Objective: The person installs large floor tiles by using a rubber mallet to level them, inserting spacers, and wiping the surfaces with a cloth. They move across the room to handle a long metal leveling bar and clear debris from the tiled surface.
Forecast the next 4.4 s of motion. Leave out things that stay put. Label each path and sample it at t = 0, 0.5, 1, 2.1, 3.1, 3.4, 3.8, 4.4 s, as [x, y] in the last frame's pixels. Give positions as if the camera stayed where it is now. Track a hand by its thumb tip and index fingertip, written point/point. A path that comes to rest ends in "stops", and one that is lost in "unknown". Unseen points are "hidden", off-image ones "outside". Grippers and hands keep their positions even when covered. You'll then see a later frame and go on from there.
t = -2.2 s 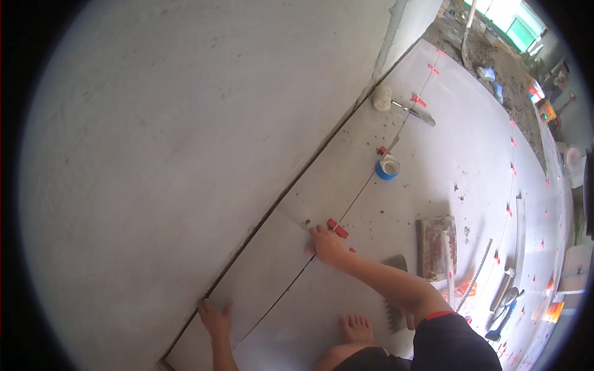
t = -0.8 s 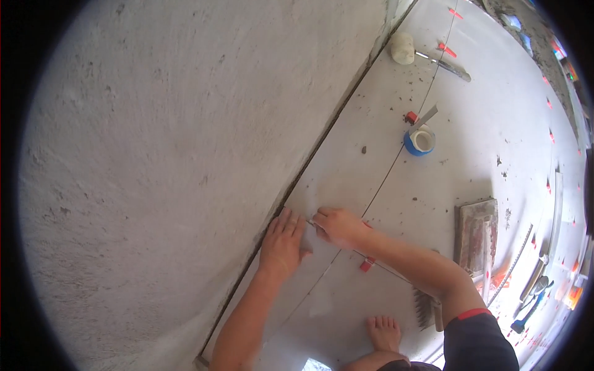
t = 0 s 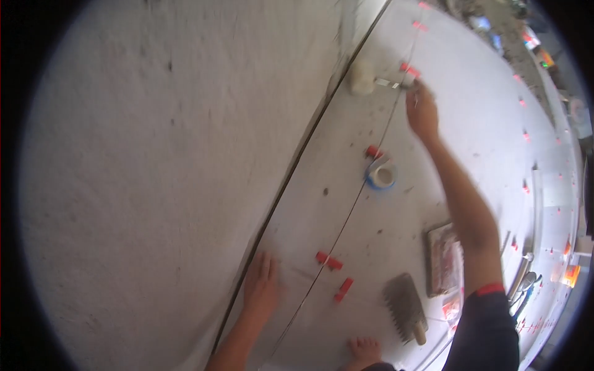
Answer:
white rubber mallet: [382, 83] [383, 87] [454, 141] [280, 315] [255, 337] [231, 369] [238, 369] [231, 369]
left hand: [283, 290]/[271, 259] [285, 291]/[273, 260] [256, 340]/[234, 328] [266, 332]/[226, 321] outside outside stops
right hand: [410, 99]/[412, 86] [396, 99]/[401, 95] [463, 176]/[454, 181] [311, 332]/[290, 323] [262, 354]/[258, 344] outside outside outside

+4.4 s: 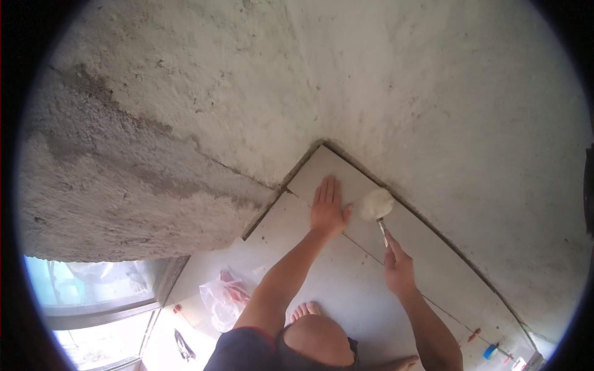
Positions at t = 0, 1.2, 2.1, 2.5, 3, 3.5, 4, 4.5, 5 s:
white rubber mallet: [381, 221] [399, 241] [455, 294] [435, 305] [463, 301] [460, 308] [463, 314] [451, 318] [475, 308]
right hand: [391, 253]/[389, 238] [403, 265]/[402, 250] [454, 320]/[457, 306] [433, 326]/[439, 313] [451, 326]/[461, 312] [452, 328]/[460, 314] [453, 333]/[461, 322] [443, 334]/[451, 323] [463, 326]/[472, 316]

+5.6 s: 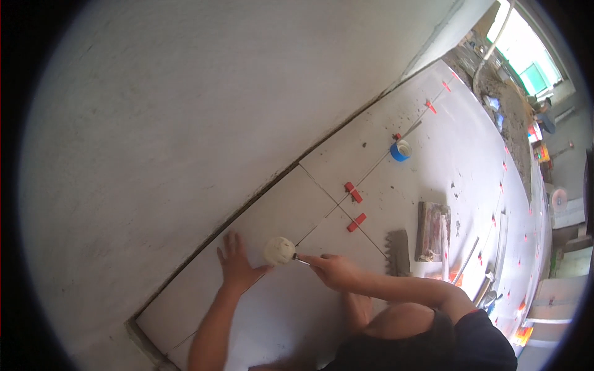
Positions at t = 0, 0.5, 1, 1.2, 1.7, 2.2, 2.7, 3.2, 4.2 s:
white rubber mallet: [294, 256] [213, 302] [205, 324] [204, 323] [175, 340] [188, 335] [201, 319] [256, 270] [289, 249]
left hand: [263, 270]/[231, 237] [225, 335]/[197, 328] [227, 327]/[197, 326] [214, 332]/[187, 333] [206, 334]/[183, 339] [203, 346]/[183, 351] [197, 337]/[173, 340] [211, 318]/[177, 315] [263, 275]/[223, 250]
right hand: [315, 268]/[300, 255] [256, 291]/[235, 290] [235, 314]/[216, 314] [233, 312]/[216, 311] [198, 330]/[186, 328] [211, 323]/[200, 320] [231, 305]/[215, 301] [295, 266]/[277, 258] [309, 263]/[295, 249]

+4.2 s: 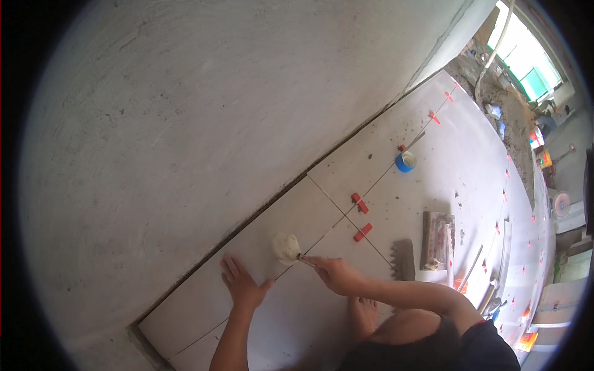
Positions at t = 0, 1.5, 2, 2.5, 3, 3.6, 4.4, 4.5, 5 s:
white rubber mallet: [300, 257] [294, 284] stops
clear plastic bag of clips: outside outside outside outside outside outside outside outside [262, 363]
left hand: [271, 283]/[231, 258] [258, 291]/[230, 261] [254, 292]/[230, 260] [207, 359]/[190, 341] outside outside outside outside outside/[226, 363]
right hand: [318, 270]/[305, 256] [325, 197]/[325, 194] [343, 210]/[342, 180] [344, 216]/[349, 172] [361, 194]/[350, 176] [376, 221]/[372, 204] [254, 356]/[237, 350] [259, 349]/[250, 349] [216, 350]/[214, 343]

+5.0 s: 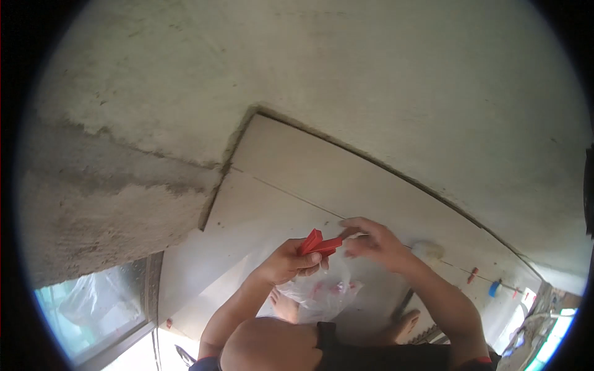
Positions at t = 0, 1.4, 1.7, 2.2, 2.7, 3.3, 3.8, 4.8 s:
red tile leveling clip: [327, 246] [382, 222] [369, 231] [372, 230] stops
red tile leveling clip: [315, 239] [316, 207] [309, 205] [299, 201] [302, 228] [255, 170] [253, 174] [247, 174]
red tile leveling clip: [307, 245] [311, 209] [305, 208] [295, 205] [282, 214] [300, 215] [299, 218] [291, 214]
left hand: [320, 255]/[327, 254] [307, 208]/[311, 201] [307, 201]/[301, 202] [298, 201]/[300, 195] [299, 218]/[309, 217] [298, 218]/[292, 196] [299, 224]/[292, 200] [298, 213]/[295, 197]
right hand: [352, 241]/[348, 231] [362, 231]/[369, 220] [357, 236]/[371, 230] [361, 241]/[364, 237] [306, 234]/[303, 223] [262, 165]/[261, 153] [258, 173]/[254, 158] [256, 176]/[271, 174]

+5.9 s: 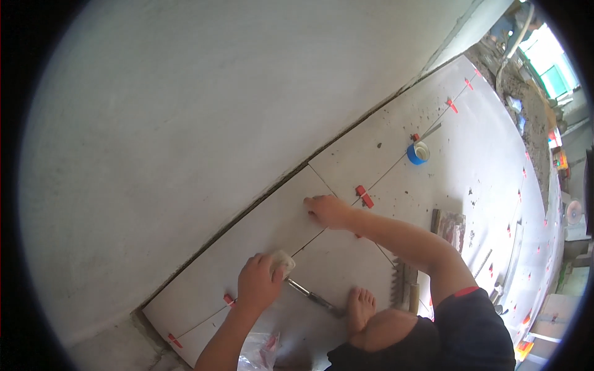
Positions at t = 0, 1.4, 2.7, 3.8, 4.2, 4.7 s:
clear plastic bag of clips: [259, 352] [259, 352] [254, 331] [276, 328] [258, 318] [258, 318]
bunch of red leveling clips: hidden hidden hidden hidden [215, 323] [291, 276]
left hand: [282, 268]/[273, 258] [240, 272]/[235, 275] [225, 335]/[229, 327] [256, 321]/[255, 319] [210, 314]/[213, 313] [293, 272]/[288, 267]
right hand: [312, 214]/[311, 206] [317, 280]/[315, 276] [293, 316]/[282, 311] [298, 315]/[287, 309] [285, 284]/[282, 278] [297, 254]/[299, 255]

